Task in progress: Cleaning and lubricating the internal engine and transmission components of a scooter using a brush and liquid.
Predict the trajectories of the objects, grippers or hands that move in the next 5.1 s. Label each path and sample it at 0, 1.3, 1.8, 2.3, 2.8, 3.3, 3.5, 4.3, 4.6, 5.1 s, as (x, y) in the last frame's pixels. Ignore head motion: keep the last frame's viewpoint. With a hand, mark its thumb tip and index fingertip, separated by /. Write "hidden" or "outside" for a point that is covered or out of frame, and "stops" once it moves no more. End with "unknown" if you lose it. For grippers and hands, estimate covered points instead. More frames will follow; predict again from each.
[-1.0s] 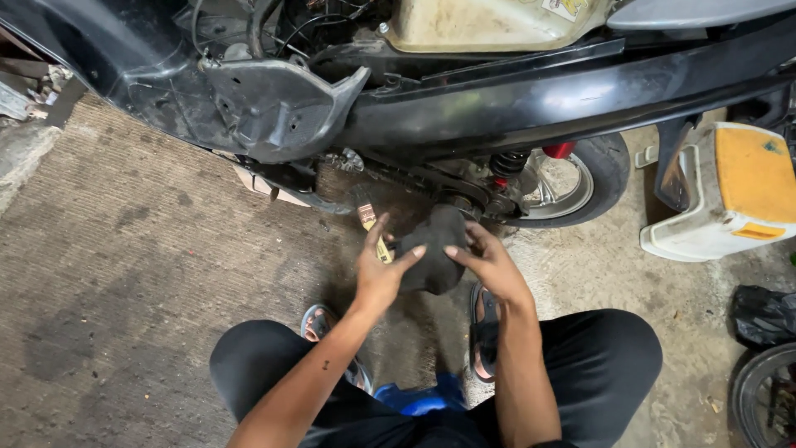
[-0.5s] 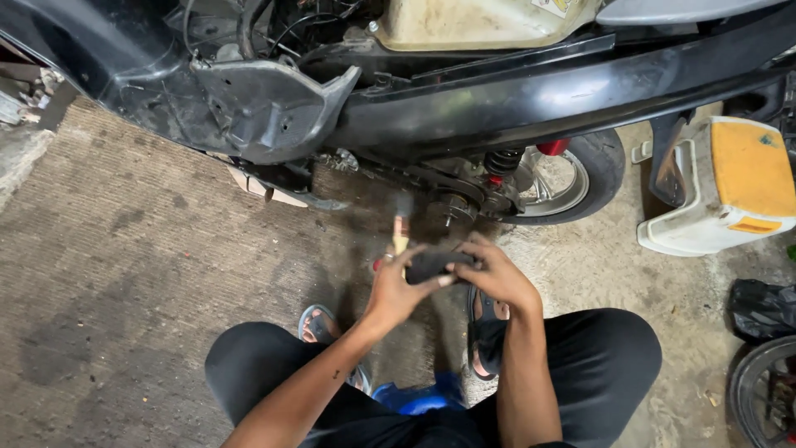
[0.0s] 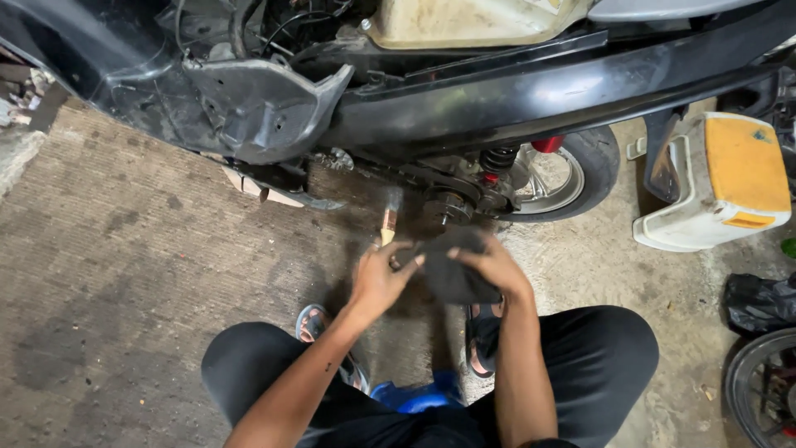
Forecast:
small paintbrush with pale yellow handle: (388, 229) (404, 235) (408, 243) (375, 236) (371, 227) (385, 222) (379, 216) (373, 212) (370, 210) (384, 222)
dark gray cleaning cloth: (454, 265) (486, 229) (450, 230) (407, 240) (417, 242) (415, 262) (410, 255) (406, 251) (406, 245) (410, 263)
left hand: (428, 267)/(417, 252) (414, 265)/(415, 262) (414, 272)/(415, 267) (387, 267)/(382, 264) (413, 247)/(390, 231) (412, 238)/(412, 239) (402, 232)/(405, 249) (384, 213)/(395, 236) (380, 210)/(393, 231) (409, 236)/(406, 258)
right hand: (442, 253)/(448, 232) (496, 230)/(503, 224) (463, 224)/(465, 225) (410, 213)/(426, 227) (422, 225)/(423, 217) (413, 251)/(412, 235) (399, 277)/(410, 223) (419, 295)/(414, 255) (418, 284)/(413, 238) (430, 285)/(430, 218)

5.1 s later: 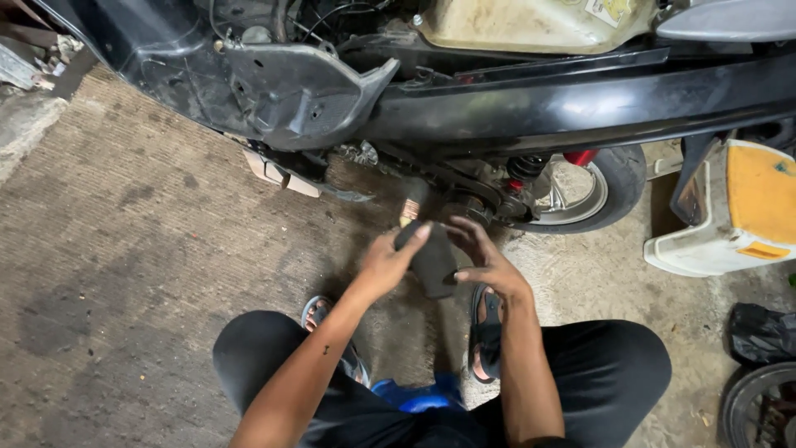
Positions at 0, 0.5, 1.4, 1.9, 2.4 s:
small paintbrush with pale yellow handle: (408, 215) (395, 230) (405, 252) (371, 247) (355, 242)
dark gray cleaning cloth: (430, 258) (438, 229) (415, 187) (421, 187) (394, 189)
left hand: (433, 231)/(425, 252) (425, 255)/(410, 248) (414, 292)/(394, 287) (386, 279)/(371, 282) (373, 276)/(358, 271)
right hand: (448, 282)/(452, 215) (428, 216)/(449, 218) (405, 188)/(417, 179) (418, 204)/(417, 195) (392, 195)/(399, 174)

